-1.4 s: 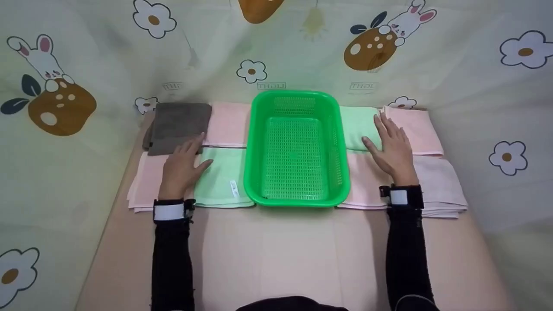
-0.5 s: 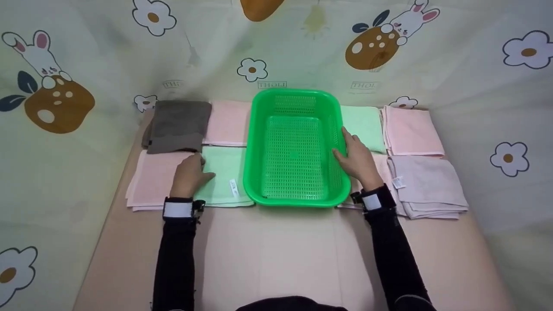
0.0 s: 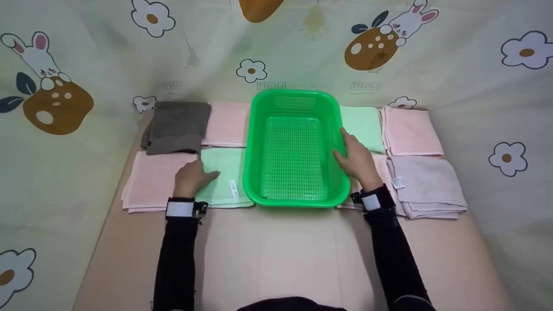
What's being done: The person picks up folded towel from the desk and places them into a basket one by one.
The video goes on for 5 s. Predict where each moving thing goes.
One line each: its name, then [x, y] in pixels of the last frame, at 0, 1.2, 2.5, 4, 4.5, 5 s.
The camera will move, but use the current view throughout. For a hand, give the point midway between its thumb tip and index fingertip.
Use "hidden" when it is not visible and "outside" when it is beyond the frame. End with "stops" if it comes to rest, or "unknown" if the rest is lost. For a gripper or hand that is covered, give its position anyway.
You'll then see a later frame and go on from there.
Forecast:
light green folded towel: [222, 177] [215, 167] [259, 119] [301, 106] [297, 117] [294, 125]
left hand: [208, 176] [204, 152] [252, 98] [272, 94] [270, 104] [268, 112]
right hand: [335, 141] [335, 140] [333, 125] [324, 92] [314, 100] [312, 108]

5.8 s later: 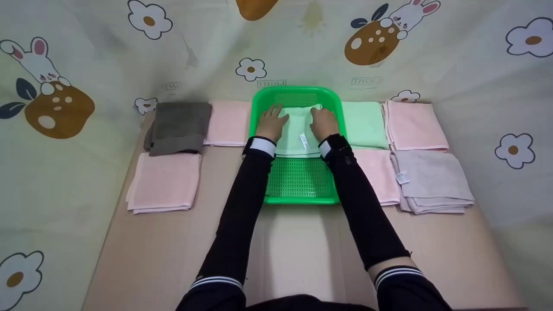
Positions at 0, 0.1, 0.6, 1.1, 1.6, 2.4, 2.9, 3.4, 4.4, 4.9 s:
pink folded towel: [164, 182] [164, 182] [164, 182] [164, 182] [164, 182] [164, 182] [164, 182] [167, 182] [219, 183] [223, 183]
right hand: [308, 120] [308, 124] [308, 127] [307, 126] [307, 122] [323, 122] [339, 135] stops

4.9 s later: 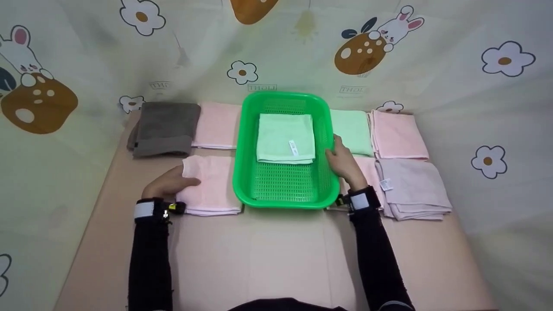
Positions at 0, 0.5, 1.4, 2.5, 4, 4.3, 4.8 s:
pink folded towel: [210, 185] [197, 172] [230, 137] [281, 126] [291, 113] [288, 119] [285, 130]
left hand: [195, 176] [189, 162] [222, 121] [277, 114] [269, 109] [268, 119] [266, 131]
right hand: [326, 142] [326, 142] [326, 144] [312, 111] [311, 104] [307, 109] [303, 119]

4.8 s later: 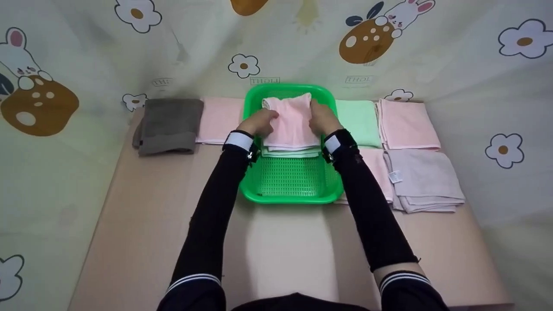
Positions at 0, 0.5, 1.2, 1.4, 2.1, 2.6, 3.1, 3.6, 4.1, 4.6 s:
left hand: [270, 124] [276, 136] [270, 133] [270, 132] [270, 131] [274, 133] [284, 127] [251, 122] [207, 133] [180, 123]
right hand: [308, 111] [308, 118] [305, 120] [306, 120] [305, 120] [305, 122] [305, 111] [327, 115] [331, 126] [331, 126]

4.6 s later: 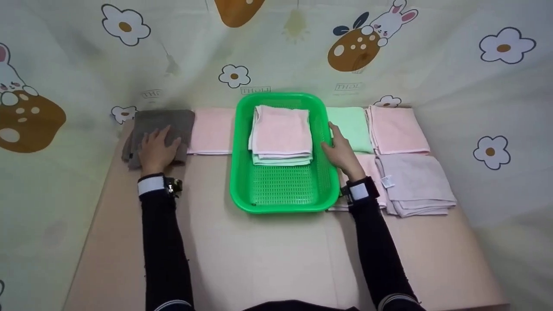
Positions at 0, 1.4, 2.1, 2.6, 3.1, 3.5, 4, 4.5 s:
dark gray folded towel: [159, 138] [157, 190] [209, 192] [209, 192] [207, 192] [205, 189] [193, 167] [209, 138]
left hand: [171, 135] [130, 185] [194, 192] [200, 183] [200, 181] [189, 170] [169, 143] [184, 114]

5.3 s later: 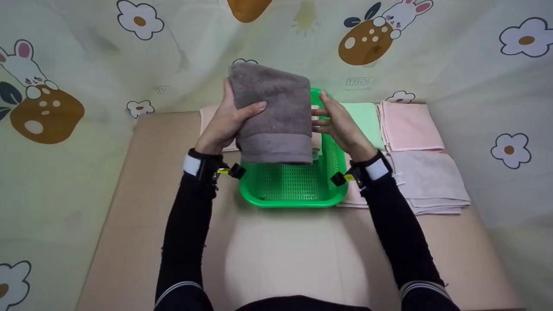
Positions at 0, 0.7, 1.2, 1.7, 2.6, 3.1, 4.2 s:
dark gray folded towel: [273, 115] [288, 113] [292, 102] [294, 117] [290, 123] stops
left hand: [247, 88] [262, 93] [264, 90] [270, 98] [276, 116] [282, 117] [286, 122]
right hand: [317, 96] [295, 97] [300, 87] [301, 101] [302, 107] [301, 110] [297, 112]

